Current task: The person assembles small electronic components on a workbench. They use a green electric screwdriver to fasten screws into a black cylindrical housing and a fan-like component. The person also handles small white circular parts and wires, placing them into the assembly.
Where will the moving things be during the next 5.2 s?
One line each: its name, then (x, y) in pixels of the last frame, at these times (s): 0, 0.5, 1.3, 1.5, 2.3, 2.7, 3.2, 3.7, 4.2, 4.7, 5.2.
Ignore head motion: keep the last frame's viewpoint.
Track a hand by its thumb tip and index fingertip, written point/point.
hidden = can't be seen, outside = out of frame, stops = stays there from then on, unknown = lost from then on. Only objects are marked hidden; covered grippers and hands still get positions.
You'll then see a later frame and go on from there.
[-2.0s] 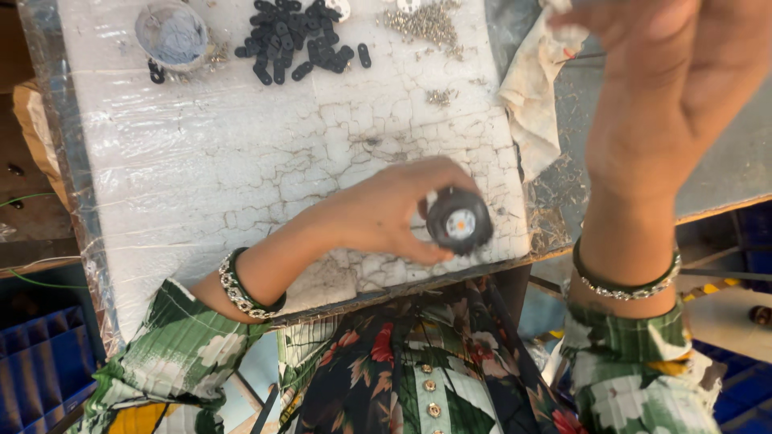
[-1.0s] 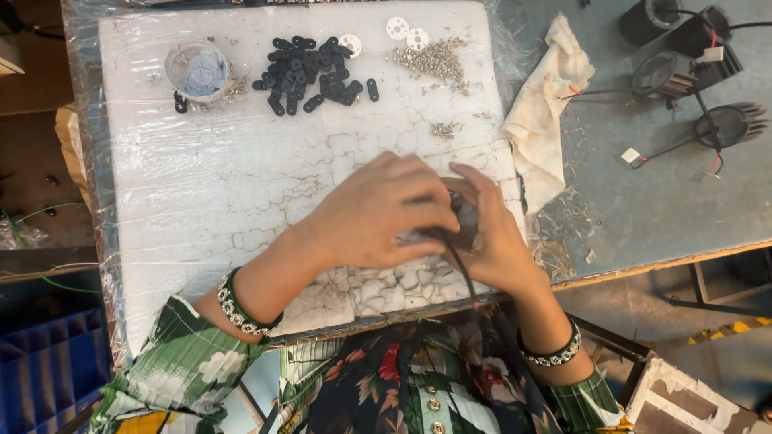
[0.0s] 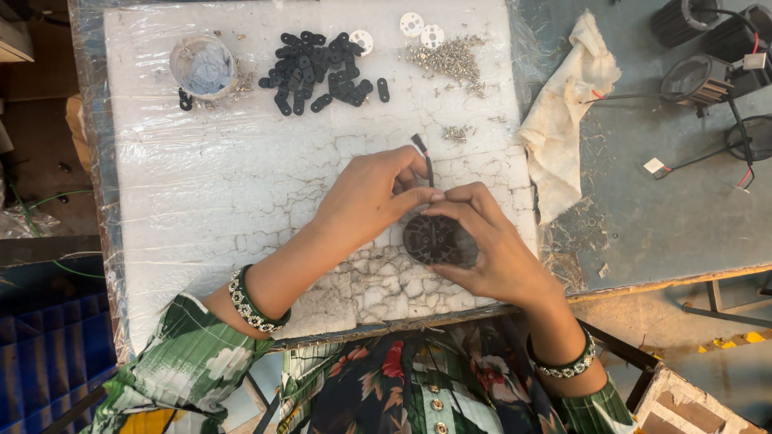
black finned cylindrical housing with wire: (434, 237) (435, 238) (431, 239) (431, 240) (431, 239) (442, 235) (450, 238) (450, 236) (454, 235) (452, 238) (430, 239)
black oval plastic clip: (384, 89) (384, 89) (398, 120) (392, 121) (385, 127) (411, 234) hidden hidden hidden hidden hidden
left hand: (439, 196)/(419, 182) (403, 147)/(394, 145) (398, 131)/(395, 114) (391, 129)/(381, 122) (377, 136)/(378, 124) (418, 245)/(417, 231) (426, 256)/(430, 242) (408, 251)/(427, 249) (425, 256)/(425, 244) (433, 250)/(425, 240) (430, 249)/(422, 239)
right hand: (432, 273)/(428, 210) (429, 271)/(428, 209) (425, 271)/(426, 203) (425, 270)/(425, 206) (423, 269)/(428, 197) (424, 272)/(445, 183) (427, 274)/(446, 186) (428, 274)/(447, 188) (428, 272)/(449, 188) (430, 274)/(446, 192) (636, 83)/(648, 49)

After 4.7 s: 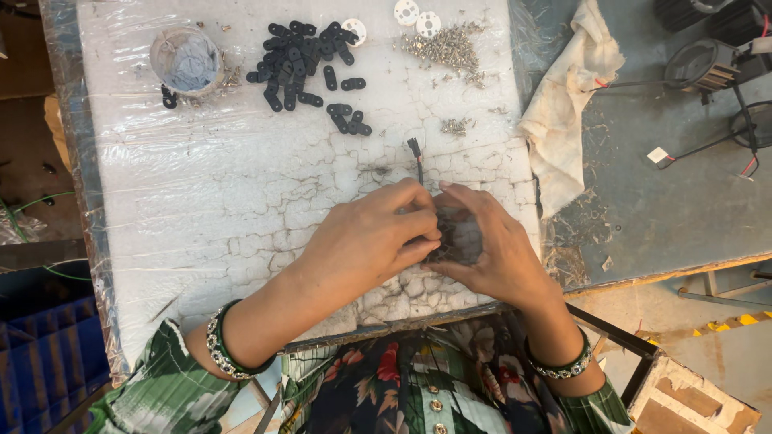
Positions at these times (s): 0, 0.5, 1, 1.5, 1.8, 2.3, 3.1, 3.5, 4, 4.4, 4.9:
black finned cylindrical housing with wire: (454, 234) (431, 237) stops
green electric screwdriver: hidden hidden hidden (657, 45) (662, 125) (657, 54) (624, 36) (633, 28) outside hidden hidden
right hand: (431, 270)/(447, 186) (661, 70)/(674, 29) (733, 102)/(714, 1) outside/(731, 10) outside/(730, 47) outside outside (741, 47)/outside outside (501, 4)/outside (483, 35)/(482, 29)

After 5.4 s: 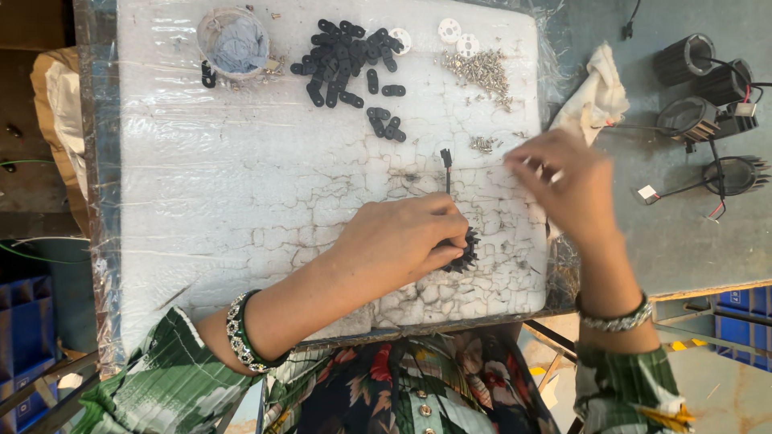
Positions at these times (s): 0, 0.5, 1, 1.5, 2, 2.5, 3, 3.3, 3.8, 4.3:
black finned cylindrical housing with wire: (458, 247) (456, 248) (458, 250) (458, 247) (454, 246) (456, 249) (460, 252) (465, 251) (493, 263) (475, 256)
left hand: (457, 255)/(450, 247) (455, 256)/(450, 247) (456, 256)/(450, 247) (457, 256)/(451, 245) (452, 254)/(449, 244) (454, 256)/(449, 247) (462, 261)/(455, 245) (466, 261)/(458, 245) (490, 271)/(483, 259) (476, 263)/(470, 250)
right hand: (510, 158)/(510, 152) (487, 104)/(489, 98) (499, 178)/(498, 166) (468, 70)/(445, 58) (473, 114)/(450, 112) (493, 145)/(475, 134) (497, 110)/(488, 105) (551, 75)/(549, 64) unknown

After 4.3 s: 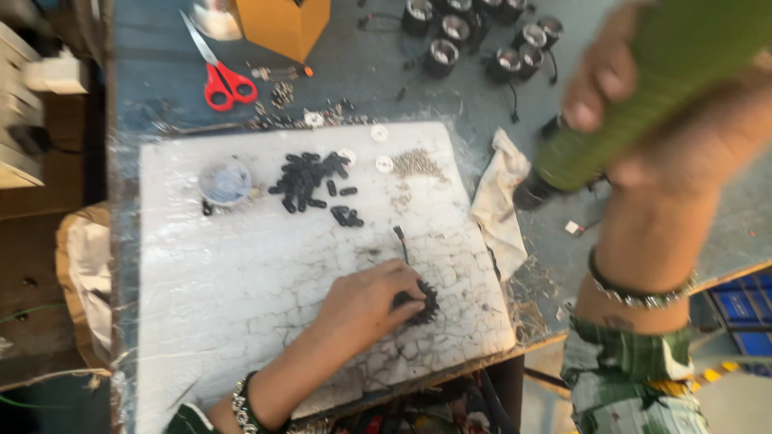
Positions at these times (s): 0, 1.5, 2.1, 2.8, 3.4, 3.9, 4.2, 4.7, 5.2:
green electric screwdriver: (651, 84) (539, 175) (539, 191) (523, 199) (550, 268) (522, 255) (515, 254) (530, 258) (530, 261)
right hand: outside/(639, 53) (625, 205)/(534, 145) (642, 220)/(538, 152) (615, 247)/(512, 174) (597, 260)/(604, 262) (537, 276)/(551, 252) (552, 275)/(545, 247) (554, 253)/(554, 255) (536, 282)/(560, 262)

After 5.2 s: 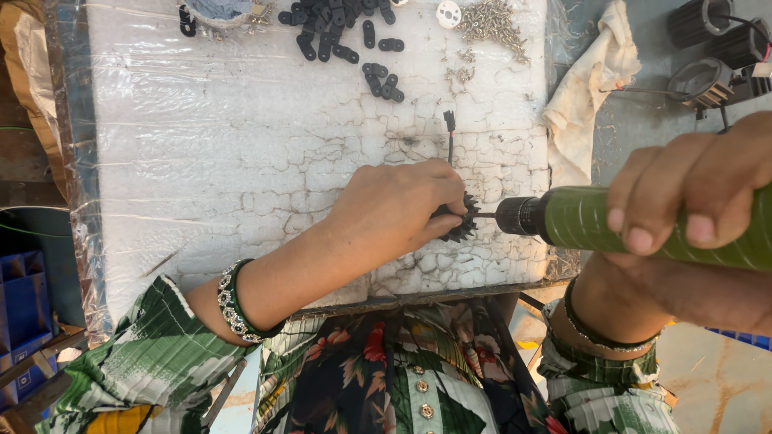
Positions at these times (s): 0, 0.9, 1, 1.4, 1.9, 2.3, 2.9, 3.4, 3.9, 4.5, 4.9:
black finned cylindrical housing with wire: (456, 216) (457, 216) (457, 216) (457, 217) (457, 215) (456, 215) (452, 218) (445, 217) (448, 191) stops
green electric screwdriver: (651, 222) (645, 231) (643, 231) (635, 227) (634, 225) (654, 212) (674, 121) (689, 119) (760, 130) outside outside
small silver screw: hidden hidden hidden hidden hidden hidden hidden hidden hidden (492, 130) (497, 151)
left hand: (455, 224)/(447, 215) (456, 222)/(448, 213) (456, 223)/(448, 213) (457, 222)/(449, 212) (457, 221)/(450, 210) (457, 218)/(450, 211) (454, 227)/(447, 214) (453, 177)/(441, 172) (491, 116)/(490, 123) (494, 138)/(489, 129) (488, 154)/(486, 147)
right hand: (650, 252)/(700, 235) (680, 253)/(690, 247) (674, 257)/(688, 249) (670, 246)/(687, 244) (769, 334)/(712, 173) (763, 238)/(742, 217) outside/(730, 77) outside/(756, 57) outside outside outside

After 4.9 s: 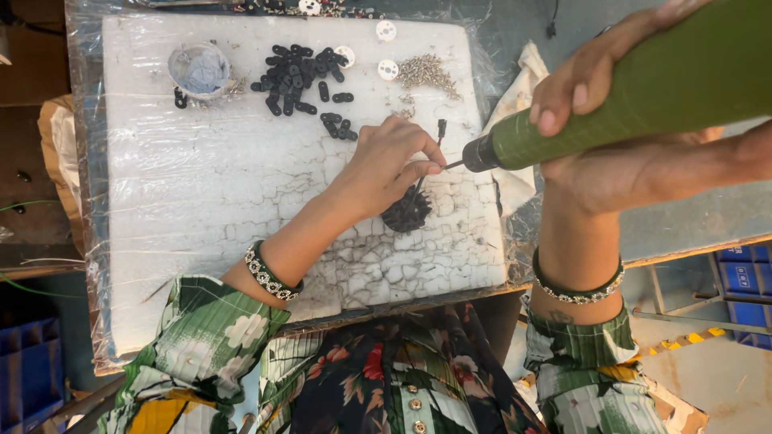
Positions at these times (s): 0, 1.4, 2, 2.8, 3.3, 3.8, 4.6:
green electric screwdriver: (633, 96) (572, 161) (564, 158) (560, 161) (597, 144) (771, 85) (626, 137)
left hand: (436, 171)/(434, 165) (406, 237)/(414, 183) (415, 245)/(420, 185) (417, 218)/(406, 205) (412, 215)/(406, 205) (401, 207)/(406, 202) (410, 202)/(417, 199)
right hand: outside/(644, 41) (726, 218)/(592, 106) (699, 211)/(585, 102) (691, 225)/(618, 90) (749, 196)/(602, 101) outside/(564, 89) outside/(625, 98)

